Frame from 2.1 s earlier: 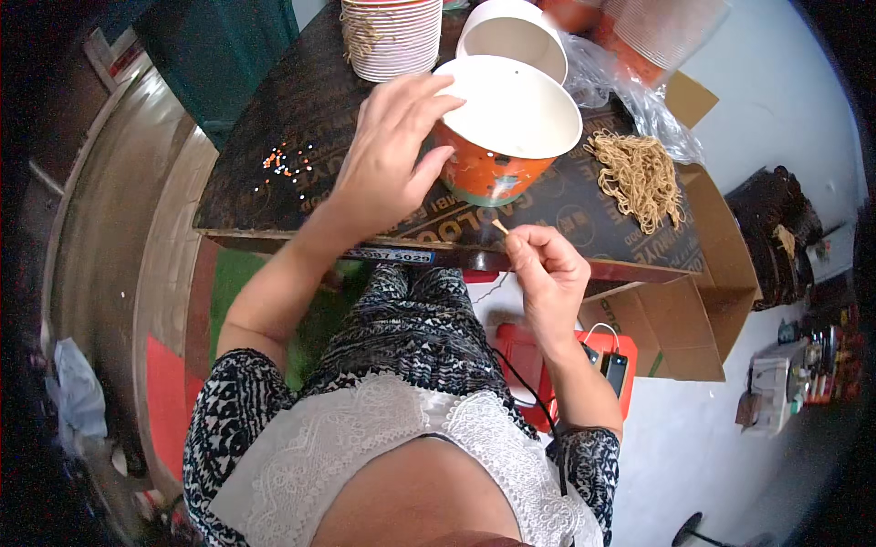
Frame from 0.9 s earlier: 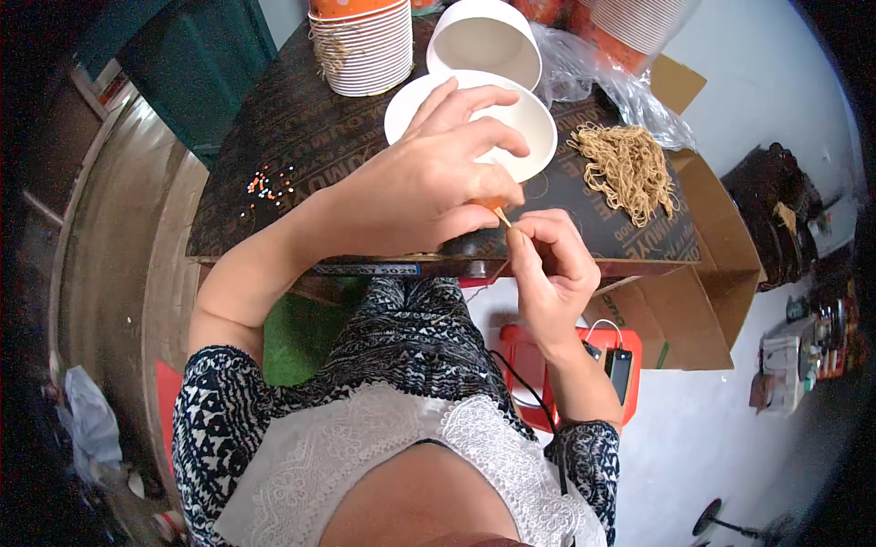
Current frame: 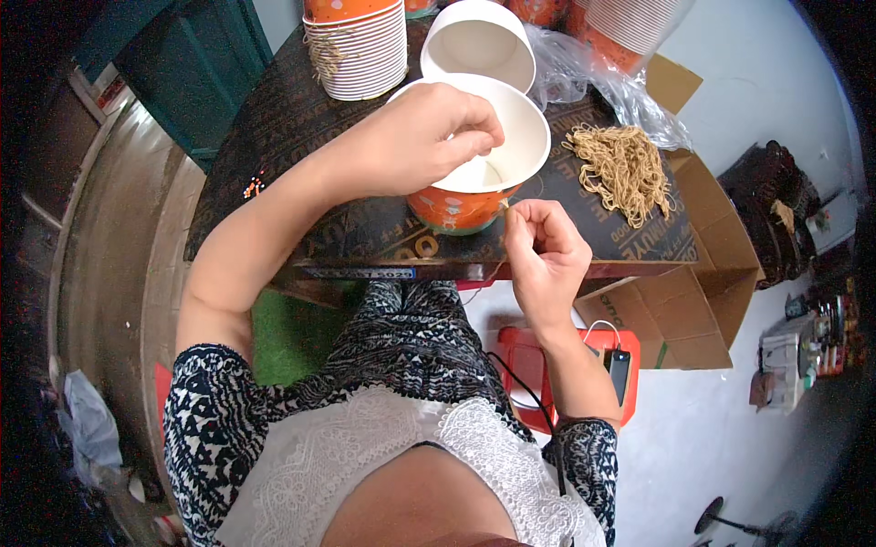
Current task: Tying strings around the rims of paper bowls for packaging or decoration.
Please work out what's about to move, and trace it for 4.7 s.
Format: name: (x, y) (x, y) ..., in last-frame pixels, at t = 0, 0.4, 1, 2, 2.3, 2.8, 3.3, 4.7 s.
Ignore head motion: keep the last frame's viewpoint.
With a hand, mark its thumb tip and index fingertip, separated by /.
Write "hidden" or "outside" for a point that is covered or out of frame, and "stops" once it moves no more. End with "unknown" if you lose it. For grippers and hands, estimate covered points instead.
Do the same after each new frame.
orange paper bowl with white interior: (469, 161) (471, 154) (475, 155) (452, 177) (455, 179) (460, 181) stops
piece of tan twine: (500, 260) (502, 198) (499, 201) (502, 204) (507, 226) (521, 199) (536, 196) (534, 206)
left hand: (481, 140)/(486, 140) (482, 181)/(496, 173) (498, 196)/(497, 195) (524, 126)/(514, 154) (526, 168)/(526, 167) (518, 202)/(523, 193) (532, 202)/(521, 200) (534, 200)/(522, 196)
right hand: (507, 216)/(509, 217) (502, 210)/(506, 209) (497, 211)/(503, 209) (506, 224)/(504, 225) (516, 218)/(513, 214) (533, 189)/(535, 168) (561, 206)/(559, 195) (529, 224)/(539, 206)

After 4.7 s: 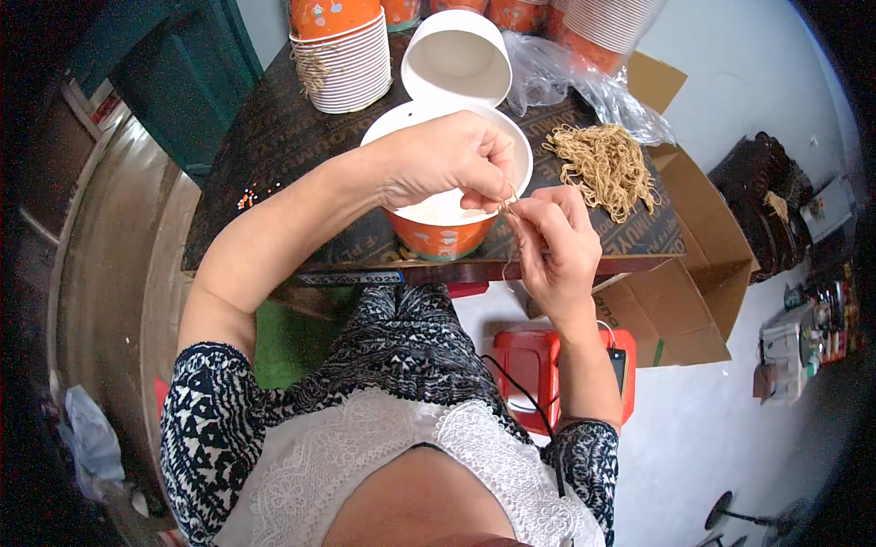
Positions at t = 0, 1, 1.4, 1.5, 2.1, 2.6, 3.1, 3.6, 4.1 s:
orange paper bowl with white interior: (443, 189) (442, 166) (450, 155) (438, 157) (446, 158) (446, 165) (442, 159) stops
piece of tan twine: (511, 205) (512, 266) (493, 185) (499, 178) (499, 180) (489, 199) (494, 198) (489, 193) (493, 188)
left hand: (510, 199)/(498, 195) (489, 197)/(504, 184) (478, 177)/(478, 170) (480, 177)/(479, 167) (485, 179)/(481, 173) (470, 164)/(464, 165) (465, 174)/(466, 168) (480, 179)/(485, 172) (478, 173)/(481, 166)
right hand: (508, 222)/(515, 205) (518, 214)/(516, 184) (514, 213)/(509, 182) (517, 207)/(514, 173) (504, 191)/(506, 189) (488, 237)/(490, 234) (506, 210)/(506, 211) (497, 188)/(496, 182) (502, 191)/(492, 191)

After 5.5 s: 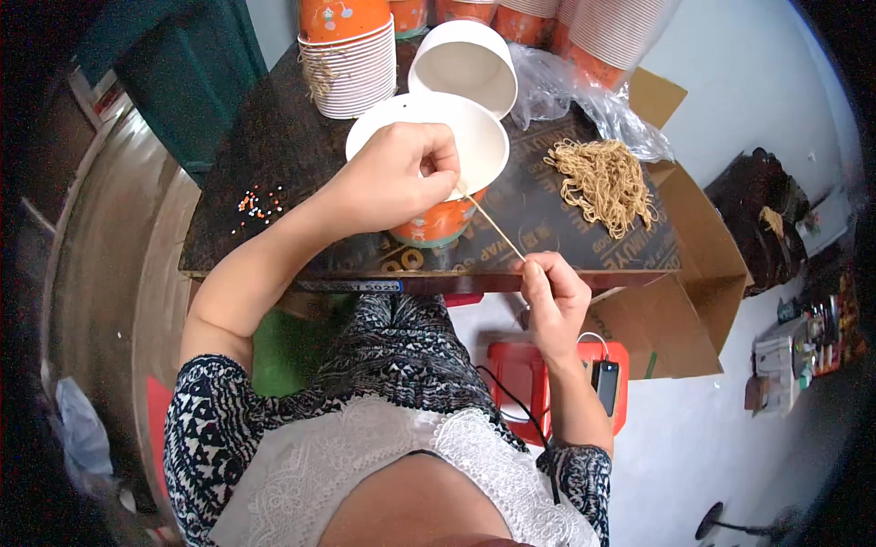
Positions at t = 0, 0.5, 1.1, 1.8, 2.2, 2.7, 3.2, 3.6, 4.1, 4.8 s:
orange paper bowl with white interior: (430, 170) (427, 169) (383, 153) (445, 148) (445, 148) (453, 148) (428, 162) stops
piece of tan twine: (493, 224) (492, 230) (513, 192) (539, 207) (521, 208) (518, 186) (499, 197) (485, 202) (483, 202) (500, 193)
left hand: (448, 180)/(444, 182) (340, 158)/(380, 138) (470, 183)/(479, 145) (477, 297)/(473, 307) (438, 306)/(429, 303) (380, 149)/(392, 128) (433, 196)/(441, 191) (430, 188)/(444, 179) (454, 202)/(462, 205) (477, 194)/(468, 196)
right hand: (522, 266)/(514, 267) (520, 264)/(512, 271) (580, 256)/(555, 274) (559, 242)/(556, 222) (457, 302)/(451, 279) (557, 253)/(556, 241) (494, 239)/(496, 242) (478, 230)/(481, 230) (472, 217)/(477, 216) (491, 220)/(491, 209)

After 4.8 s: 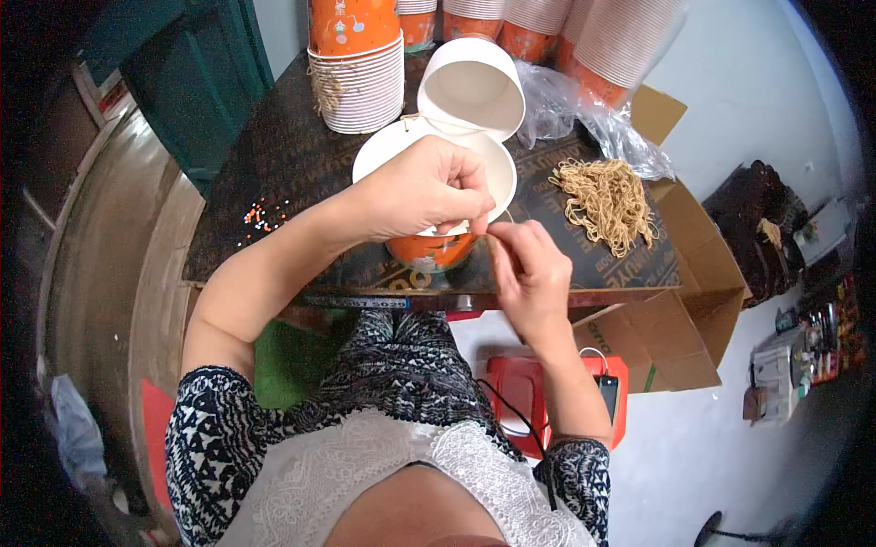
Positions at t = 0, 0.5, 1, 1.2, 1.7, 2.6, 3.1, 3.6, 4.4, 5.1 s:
piece of tan twine: (506, 213) (468, 226) (492, 195) (489, 194) (486, 202) (488, 202) (477, 219) (483, 208) (478, 224) (490, 234)
left hand: (485, 214)/(475, 216) (486, 221)/(491, 217) (487, 220)/(486, 218) (487, 218)/(485, 216) (483, 224)/(479, 214) (478, 207)/(475, 199) (464, 187)/(460, 186) (467, 204)/(461, 199) (470, 220)/(468, 212) (445, 239)/(445, 236)
right hand: (497, 239)/(497, 229) (499, 197)/(481, 169) (499, 220)/(501, 204) (500, 218)/(506, 209) (496, 217)/(492, 207) (487, 221)/(490, 213) (493, 249)/(492, 248) (492, 218)/(492, 219) (479, 239)/(481, 239) (516, 231)/(518, 240)

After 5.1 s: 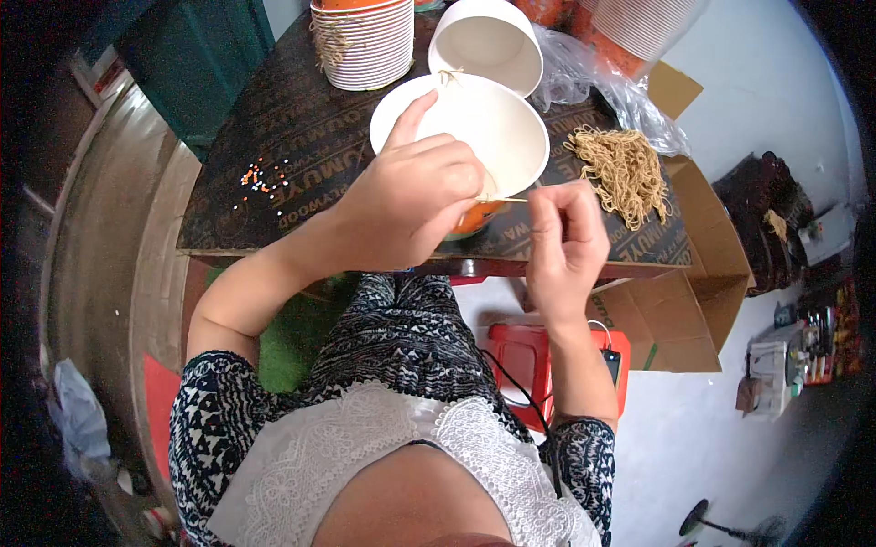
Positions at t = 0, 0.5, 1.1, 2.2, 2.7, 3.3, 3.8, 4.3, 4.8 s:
orange paper bowl with white interior: (463, 148) (456, 154) (458, 150) outside outside outside stops
piece of tan twine: (506, 200) (520, 150) (540, 178) outside outside outside stops
orange paper bowl with white interior: (486, 52) (486, 52) (486, 52) (486, 52) (486, 52) (486, 52) (491, 66) (483, 62) (475, 68)
left hand: (460, 203)/(460, 200) (346, 143)/(388, 112) (415, 195)/(388, 152) outside outside (424, 62)/(409, 54) (442, 77)/(431, 76) (431, 82)/(421, 84) (422, 88)/(407, 82)
right hand: (535, 198)/(537, 207) (540, 228)/(538, 212) (550, 223)/(547, 213) (541, 239)/(537, 232) (539, 241)/(535, 241) (542, 218)/(535, 222) (534, 125)/(551, 107) (537, 97)/(555, 87) (524, 100)/(527, 106)

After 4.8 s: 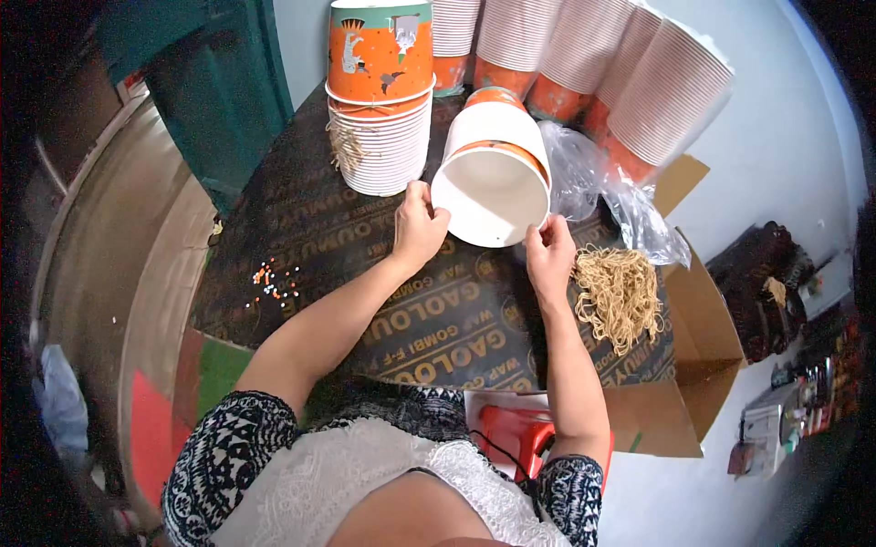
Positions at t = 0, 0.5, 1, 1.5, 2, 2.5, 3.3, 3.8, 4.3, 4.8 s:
orange paper bowl with white interior: (491, 194) (492, 209) (436, 272) stops
piece of tan twine: hidden hidden hidden hidden (610, 262) (558, 297) (498, 423) (488, 386) (551, 388) (497, 400)
left hand: (439, 205)/(426, 198) (418, 201)/(415, 191) (371, 261)/(365, 219) (343, 305)/(341, 281) (351, 325)/(358, 315) (504, 377)/(535, 322) (395, 448)/(387, 453) (498, 364)/(499, 364) (449, 373)/(447, 375) (462, 393)/(471, 387)
right hand: (536, 223)/(538, 229) (548, 241)/(541, 269) (509, 336)/(498, 325) (605, 313)/(608, 305) (616, 267)/(619, 262) (581, 308)/(579, 304) (580, 309)/(573, 294) (538, 364)/(512, 323) (669, 397)/(638, 404) (577, 389)/(518, 383)

